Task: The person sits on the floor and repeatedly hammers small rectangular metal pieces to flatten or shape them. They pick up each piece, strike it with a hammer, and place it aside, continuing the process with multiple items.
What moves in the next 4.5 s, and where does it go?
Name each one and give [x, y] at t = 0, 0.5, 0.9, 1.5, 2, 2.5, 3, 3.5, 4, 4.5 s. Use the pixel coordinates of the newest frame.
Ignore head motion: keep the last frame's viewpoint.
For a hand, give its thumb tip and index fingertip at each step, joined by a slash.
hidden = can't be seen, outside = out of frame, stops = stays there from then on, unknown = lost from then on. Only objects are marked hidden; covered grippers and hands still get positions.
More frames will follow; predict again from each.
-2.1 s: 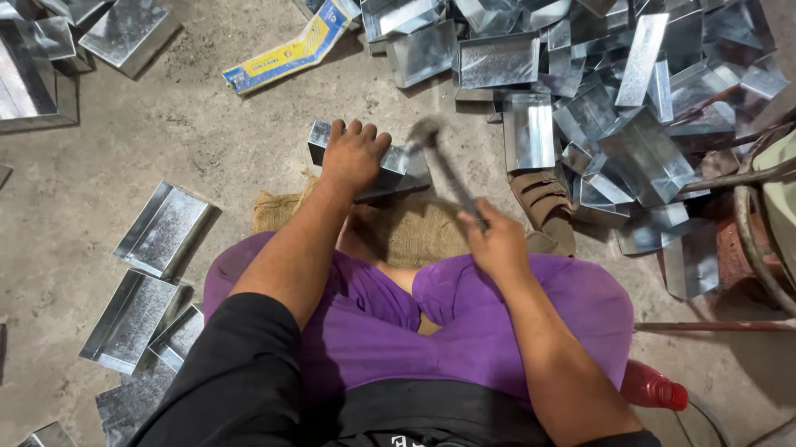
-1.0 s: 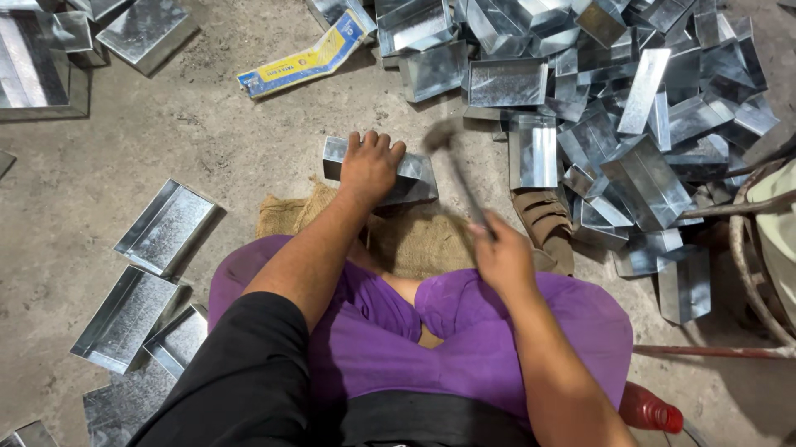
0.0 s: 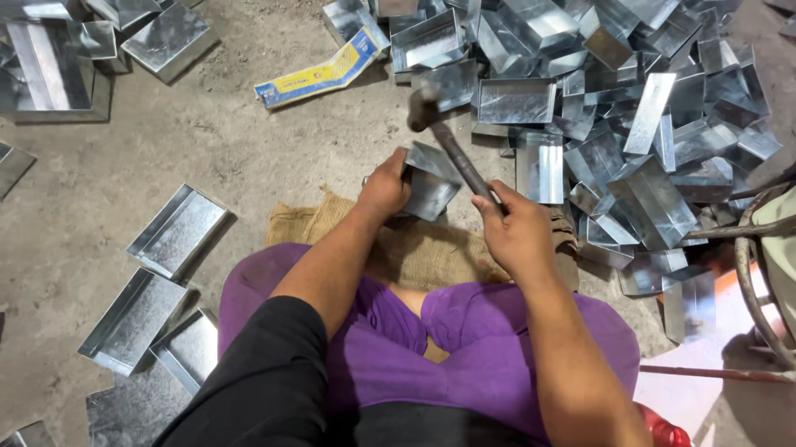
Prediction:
ball-peen hammer: [453, 149] [534, 183] [486, 201] [452, 198] [511, 201] [554, 195] [474, 222] [590, 191] [520, 200] [605, 190]
rectangular sheet-metal tray: [427, 181] [390, 187] [389, 200] [397, 185] [393, 187] [387, 205] [378, 208] [412, 167] [417, 164] [376, 207]
left hand: [401, 182]/[407, 150] [405, 181]/[410, 174] [403, 177]/[406, 173] [414, 191]/[399, 155] [405, 222]/[398, 155] [402, 213]/[378, 154] [394, 201]/[360, 169] [415, 209]/[392, 137] [420, 207]/[396, 138] [391, 192]/[356, 167]
right hand: [478, 202]/[483, 191] [527, 239]/[527, 229] [493, 245]/[492, 238] [463, 237]/[469, 229] [508, 248]/[513, 234] [546, 257]/[542, 245] [484, 265]/[486, 268] [573, 261]/[554, 259] [524, 263]/[521, 247] [586, 258]/[570, 258]

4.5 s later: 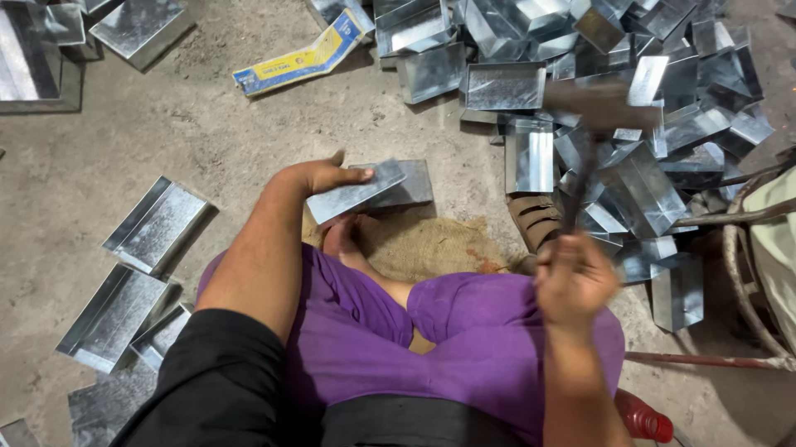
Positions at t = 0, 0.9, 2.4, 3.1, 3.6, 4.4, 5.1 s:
ball-peen hammer: [585, 168] [482, 185] [493, 188] [428, 140] [498, 194] [428, 204] [449, 216]
rectangular sheet-metal tray: [357, 191] [366, 169] [407, 169] [417, 167] [387, 194] [381, 152] [383, 155]
left hand: [371, 176]/[336, 150] [375, 204]/[373, 139] [381, 165]/[390, 139] [385, 173]/[396, 145] [382, 177]/[394, 163] [353, 153]/[353, 145] [356, 152]/[357, 140]
right hand: [564, 239]/[550, 239] [485, 234]/[477, 237] [497, 238]/[500, 227] [454, 203]/[461, 180] [489, 230]/[486, 233] [452, 243]/[453, 220] [456, 257]/[456, 242]

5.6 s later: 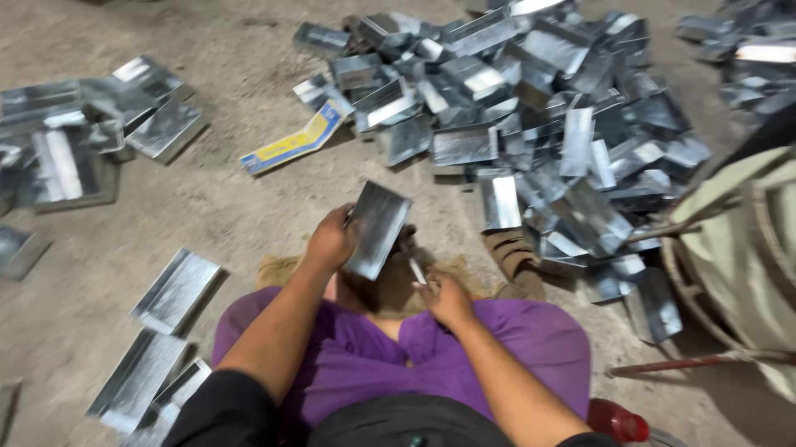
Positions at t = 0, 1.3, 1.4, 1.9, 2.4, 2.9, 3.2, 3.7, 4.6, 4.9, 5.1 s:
ball-peen hammer: [414, 263] [425, 270] [429, 261] [418, 253] [412, 268] [424, 233] [432, 241] [426, 244] [437, 233] [570, 221] [462, 230]
rectangular sheet-metal tray: [184, 386] [184, 386] [184, 386] [165, 411] [163, 290] [330, 222] [326, 217] [329, 225] [338, 211] [351, 202] [351, 202]
left hand: [355, 222]/[351, 204] [194, 352]/[138, 361] [188, 361]/[151, 365] [202, 359]/[185, 377] [189, 324]/[187, 311] [339, 244]/[340, 246] [346, 255]/[333, 196] [343, 263]/[324, 210] [350, 251]/[323, 193] [363, 243]/[342, 188] [362, 245]/[341, 190]
right hand: [415, 283]/[428, 269] [431, 273]/[433, 261] [430, 280]/[435, 265] [421, 275]/[423, 262] [413, 281]/[410, 287] [428, 276]/[433, 264] [424, 275]/[430, 263] [424, 281]/[429, 278] [445, 268]/[445, 284] [523, 276]/[509, 258] [443, 264]/[449, 272]

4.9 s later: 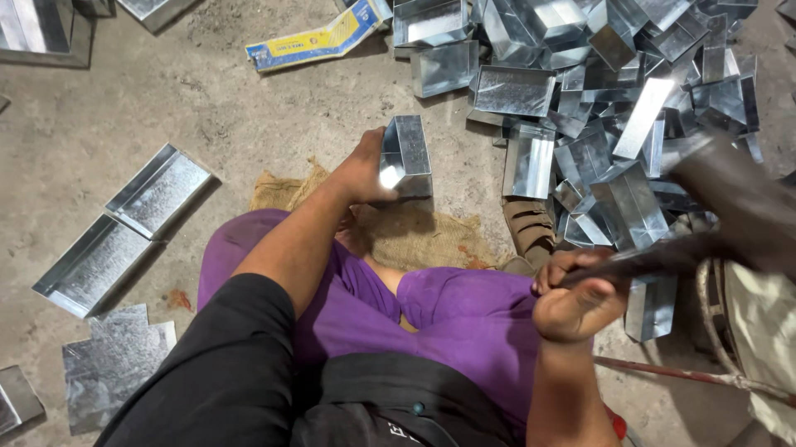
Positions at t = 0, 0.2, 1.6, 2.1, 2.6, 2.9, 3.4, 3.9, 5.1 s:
ball-peen hammer: [678, 248] [521, 213] [498, 222] [492, 214] [736, 213] [562, 125] [703, 147] [485, 163] [430, 212]
rectangular sheet-metal tray: [404, 155] [406, 155] [376, 181] [402, 158] [414, 164] [418, 166] [422, 165] [414, 175] [375, 151]
left hand: [395, 195]/[384, 126] [394, 197]/[382, 127] [378, 184]/[362, 141] [374, 153]/[376, 132] [389, 168]/[385, 142] [390, 170]/[388, 145] [394, 170]/[390, 145] [391, 173]/[390, 144] [346, 157]/[343, 145]
right hand: [597, 296]/[577, 266] [489, 247]/[491, 256] [494, 239]/[482, 253] [482, 253]/[477, 260] [665, 245]/[653, 230] [500, 180]/[518, 159] [626, 193]/[664, 149] [483, 217]/[495, 196] [438, 253]/[447, 233]

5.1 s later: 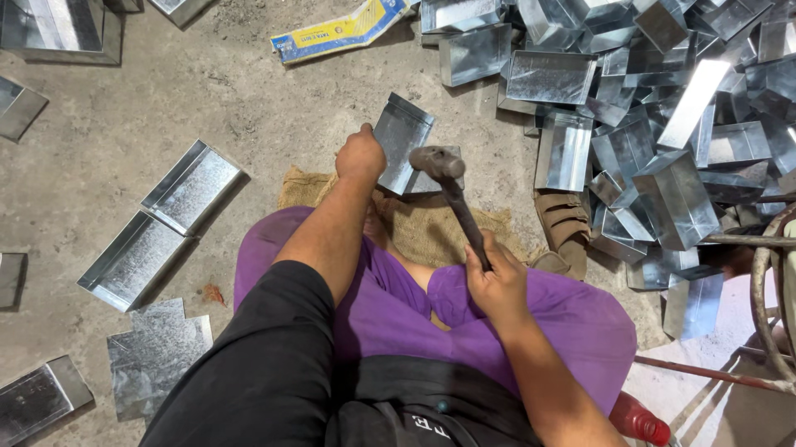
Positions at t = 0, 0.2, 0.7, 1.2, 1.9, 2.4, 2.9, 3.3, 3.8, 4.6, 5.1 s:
ball-peen hammer: [458, 205] [448, 211] [460, 213] [485, 212] [632, 122] [590, 144] [489, 187] [512, 185] [528, 175] outside [520, 196]
rectangular sheet-metal tray: [399, 143] [395, 145] [397, 155] [429, 144] [441, 150] [415, 153] [393, 149] [397, 166] [399, 158] [391, 172] [395, 177]
left hand: [369, 149]/[367, 137] [368, 147]/[367, 133] [371, 162]/[367, 158] [409, 121]/[403, 109] [405, 149]/[413, 119] [406, 150]/[419, 132] [404, 144]/[411, 143] [403, 143]/[407, 138] [406, 202]/[408, 124] [403, 169]/[372, 135] [403, 180]/[381, 126]
right hand: [465, 247]/[475, 226] [464, 250]/[468, 229] [469, 252]/[470, 244] [488, 251]/[493, 242] [568, 211]/[571, 206] [559, 207]/[574, 189] [495, 231]/[501, 215] [505, 232]/[513, 214] [520, 229]/[533, 211] [706, 259]/[729, 240] [511, 239]/[517, 223]

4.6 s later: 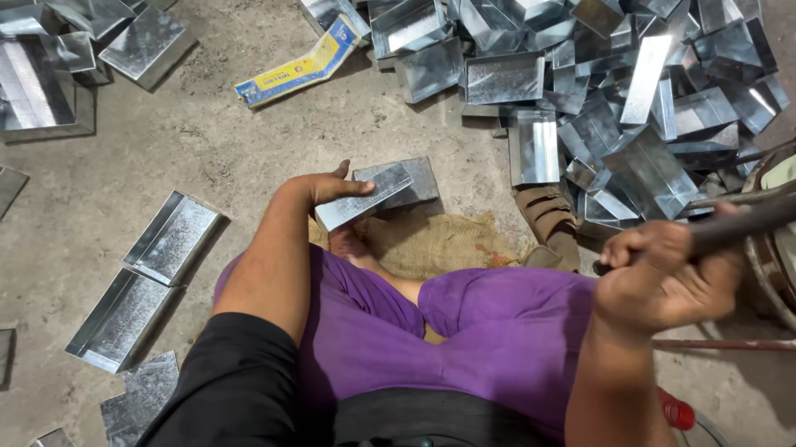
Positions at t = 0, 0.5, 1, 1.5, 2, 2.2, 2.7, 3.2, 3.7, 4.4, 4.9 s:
ball-peen hammer: [740, 223] [487, 199] [482, 198] [621, 126] [435, 154] [509, 82] [446, 152] [561, 177] [407, 225] [409, 211] [410, 214]
rectangular sheet-metal tray: [363, 196] [367, 200] [374, 192] [414, 176] [416, 173] [424, 173] [423, 176] [379, 181] [373, 164] [370, 158] [367, 162]
left hand: [372, 191]/[341, 163] [374, 202]/[348, 154] [366, 173]/[357, 172] [390, 180]/[384, 153] [393, 182]/[387, 153] [395, 181]/[391, 153] [397, 181]/[392, 153] [382, 170]/[381, 130] [340, 163]/[343, 159] [336, 162]/[339, 158] [332, 163]/[337, 157]
right hand: [656, 233]/[676, 211] [486, 242]/[489, 226] [485, 247]/[493, 228] [599, 216]/[622, 195] [469, 206]/[474, 178] [514, 180]/[530, 145] [472, 206]/[482, 181] [517, 241]/[536, 214] [442, 265]/[435, 239] [439, 255]/[439, 230] [437, 259]/[438, 233]

